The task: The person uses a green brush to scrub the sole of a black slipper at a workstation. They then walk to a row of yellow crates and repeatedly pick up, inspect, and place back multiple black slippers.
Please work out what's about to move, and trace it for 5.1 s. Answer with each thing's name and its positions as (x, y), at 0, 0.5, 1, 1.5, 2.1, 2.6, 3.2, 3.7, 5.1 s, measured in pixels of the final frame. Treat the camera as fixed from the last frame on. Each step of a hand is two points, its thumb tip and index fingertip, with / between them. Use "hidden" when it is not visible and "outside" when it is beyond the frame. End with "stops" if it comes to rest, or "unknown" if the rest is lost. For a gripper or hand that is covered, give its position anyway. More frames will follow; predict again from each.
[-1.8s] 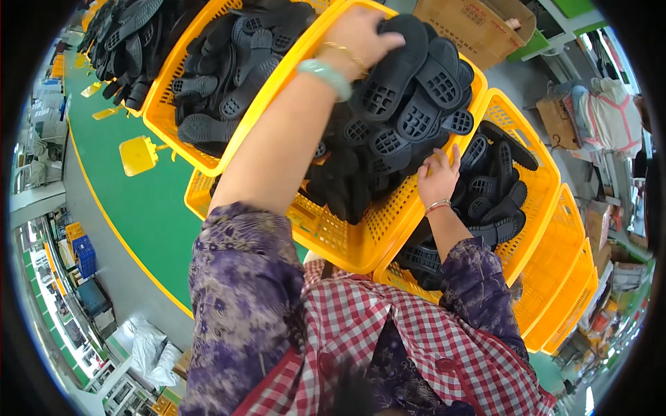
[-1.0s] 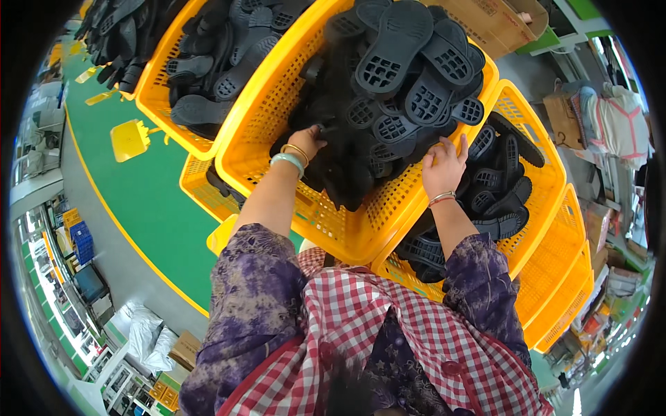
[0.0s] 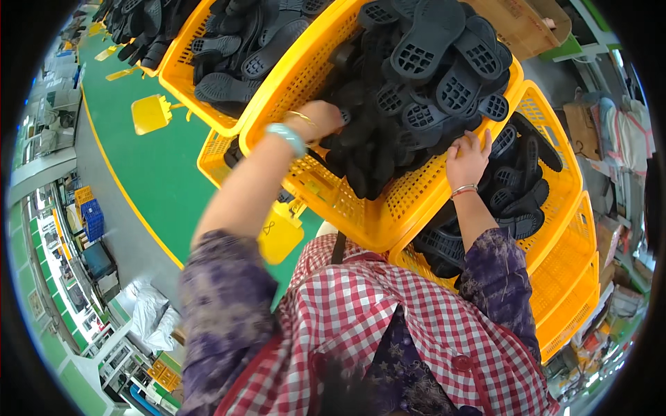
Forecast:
black slipper sole: hidden hidden hidden (336, 112) (197, 189) hidden hidden hidden hidden
black slipper sole: hidden hidden hidden hidden hidden hidden (356, 181) (344, 169) (445, 40)
left hand: (332, 123)/(329, 123) (356, 123)/(353, 119) (368, 129)/(357, 124) (325, 119)/(317, 116) (182, 188)/(175, 178) (344, 170)/(343, 153) (354, 177)/(343, 160) (338, 159)/(342, 140) (327, 76)/(328, 81)

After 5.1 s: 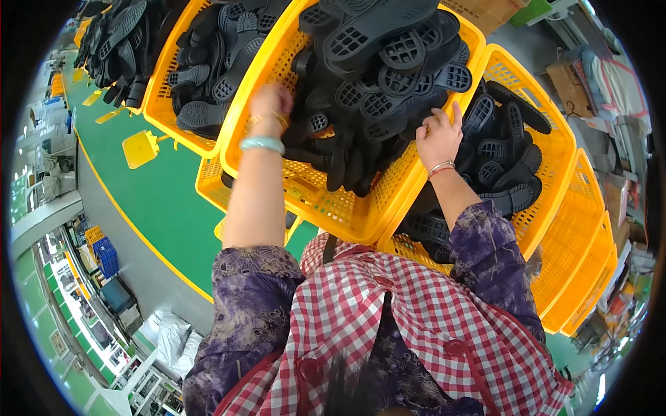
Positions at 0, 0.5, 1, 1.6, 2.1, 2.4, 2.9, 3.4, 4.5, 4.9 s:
black slipper sole: hidden (346, 155) (309, 136) (391, 0) (402, 5) (385, 7) (385, 7) (385, 7) (385, 7) hidden
black slipper sole: hidden hidden hidden hidden hidden hidden (346, 146) (321, 153) (265, 73) (389, 14)
left hand: (292, 84)/(294, 89) (355, 175)/(340, 167) (282, 157)/(280, 119) (346, 45)/outside (375, 37)/outside (278, 12)/(276, 4) (353, 147)/(341, 138) (295, 195)/(319, 173) (252, 104)/(251, 73) (352, 28)/outside

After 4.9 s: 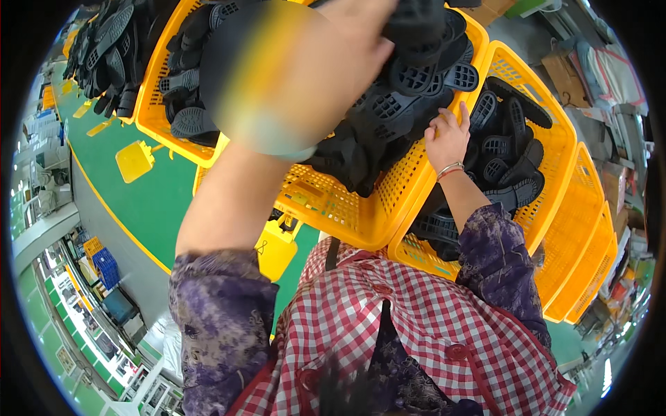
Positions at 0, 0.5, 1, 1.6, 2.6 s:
black slipper sole: (408, 16) (412, 27) (388, 12) stops
left hand: (363, 29)/outside (378, 34)/outside (341, 135)/(335, 132) (352, 156)/(322, 152) (338, 157)/(330, 153)

